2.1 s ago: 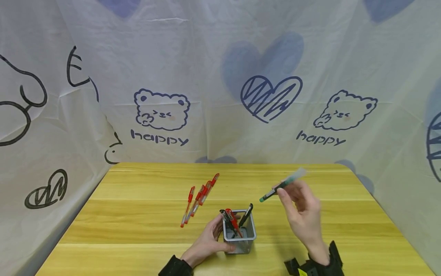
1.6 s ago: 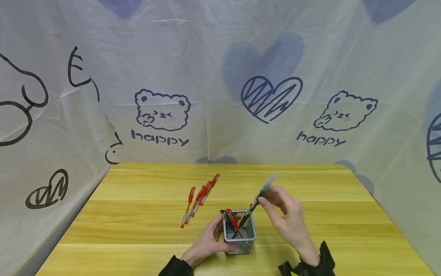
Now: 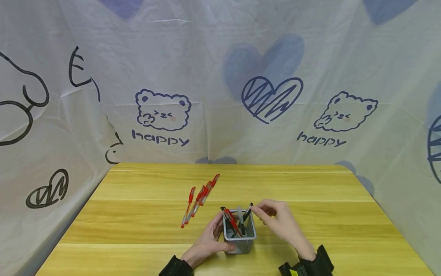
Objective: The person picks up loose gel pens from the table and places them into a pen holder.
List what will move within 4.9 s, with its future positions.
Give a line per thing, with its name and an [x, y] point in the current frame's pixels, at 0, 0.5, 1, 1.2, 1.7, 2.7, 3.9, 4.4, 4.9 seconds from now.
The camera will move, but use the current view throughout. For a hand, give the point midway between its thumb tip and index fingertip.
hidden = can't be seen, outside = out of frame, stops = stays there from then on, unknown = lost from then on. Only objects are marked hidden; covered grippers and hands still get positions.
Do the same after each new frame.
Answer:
red gel pen: [188, 207] [188, 207] [188, 207] [188, 207] [188, 207] [189, 206] [184, 203] [188, 197] [195, 189]
left hand: [230, 222] [230, 220] [231, 217] [230, 216] [227, 211] [189, 196] [186, 192] [189, 187] [194, 180]
right hand: [249, 208] [247, 207] [238, 215] stops

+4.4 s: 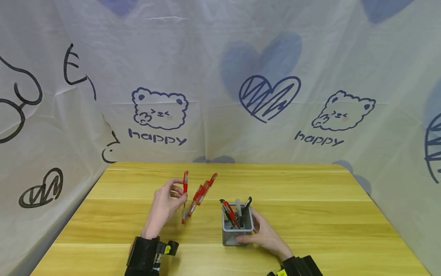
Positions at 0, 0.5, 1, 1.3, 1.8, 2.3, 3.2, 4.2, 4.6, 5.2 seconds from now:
red gel pen: [185, 196] [191, 189] [196, 185] [198, 184] [213, 194] [220, 200] [226, 209] [227, 214] stops
left hand: [186, 186] [190, 180] [194, 177] [195, 177] [207, 185] [215, 191] [224, 203] [199, 204] stops

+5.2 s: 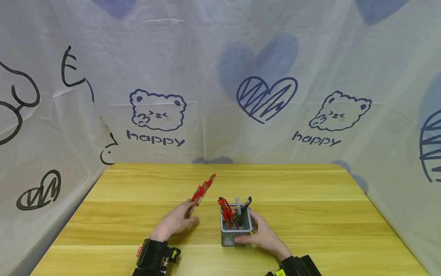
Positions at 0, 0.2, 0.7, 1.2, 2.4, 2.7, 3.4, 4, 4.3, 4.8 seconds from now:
red gel pen: [191, 205] [189, 203] [179, 206] [173, 216] [176, 213] [180, 211] [188, 201] [191, 193] [191, 190] [193, 186]
left hand: [197, 207] [195, 207] [182, 212] [173, 213] [179, 208] [182, 206] [189, 197] [191, 189] [191, 186] [193, 184]

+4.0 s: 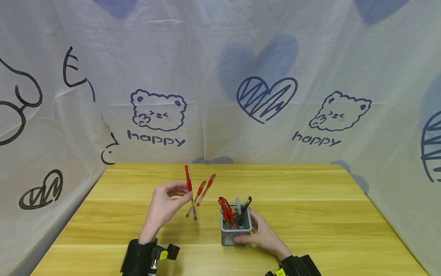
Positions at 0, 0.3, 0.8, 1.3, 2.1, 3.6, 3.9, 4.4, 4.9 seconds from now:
red gel pen: [191, 192] [191, 190] [193, 186] [206, 192] [220, 203] [244, 227] stops
left hand: [192, 189] [191, 186] [193, 183] [206, 189] [219, 200] [199, 196] [199, 205] unknown

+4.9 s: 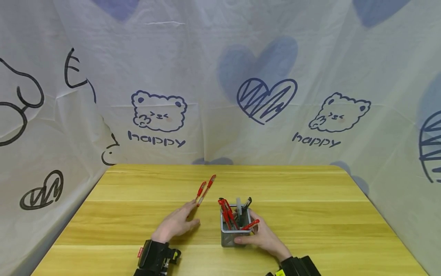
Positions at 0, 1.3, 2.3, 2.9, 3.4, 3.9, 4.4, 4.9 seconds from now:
red gel pen: [196, 199] [180, 223] [179, 223] [179, 219] [179, 215] [185, 205] [188, 190] [185, 185]
left hand: [199, 208] [179, 215] [182, 218] [180, 215] [180, 210] [187, 202] [190, 188] [187, 184]

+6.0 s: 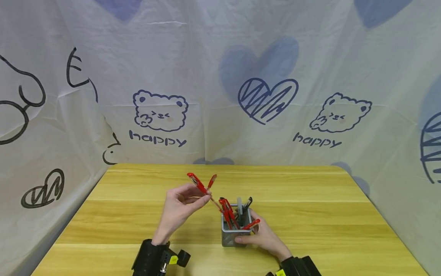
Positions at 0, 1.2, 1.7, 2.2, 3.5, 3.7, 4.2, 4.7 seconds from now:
red gel pen: [207, 195] [225, 212] [245, 221] stops
left hand: [207, 192] [222, 209] [220, 206] [205, 197] [207, 189] stops

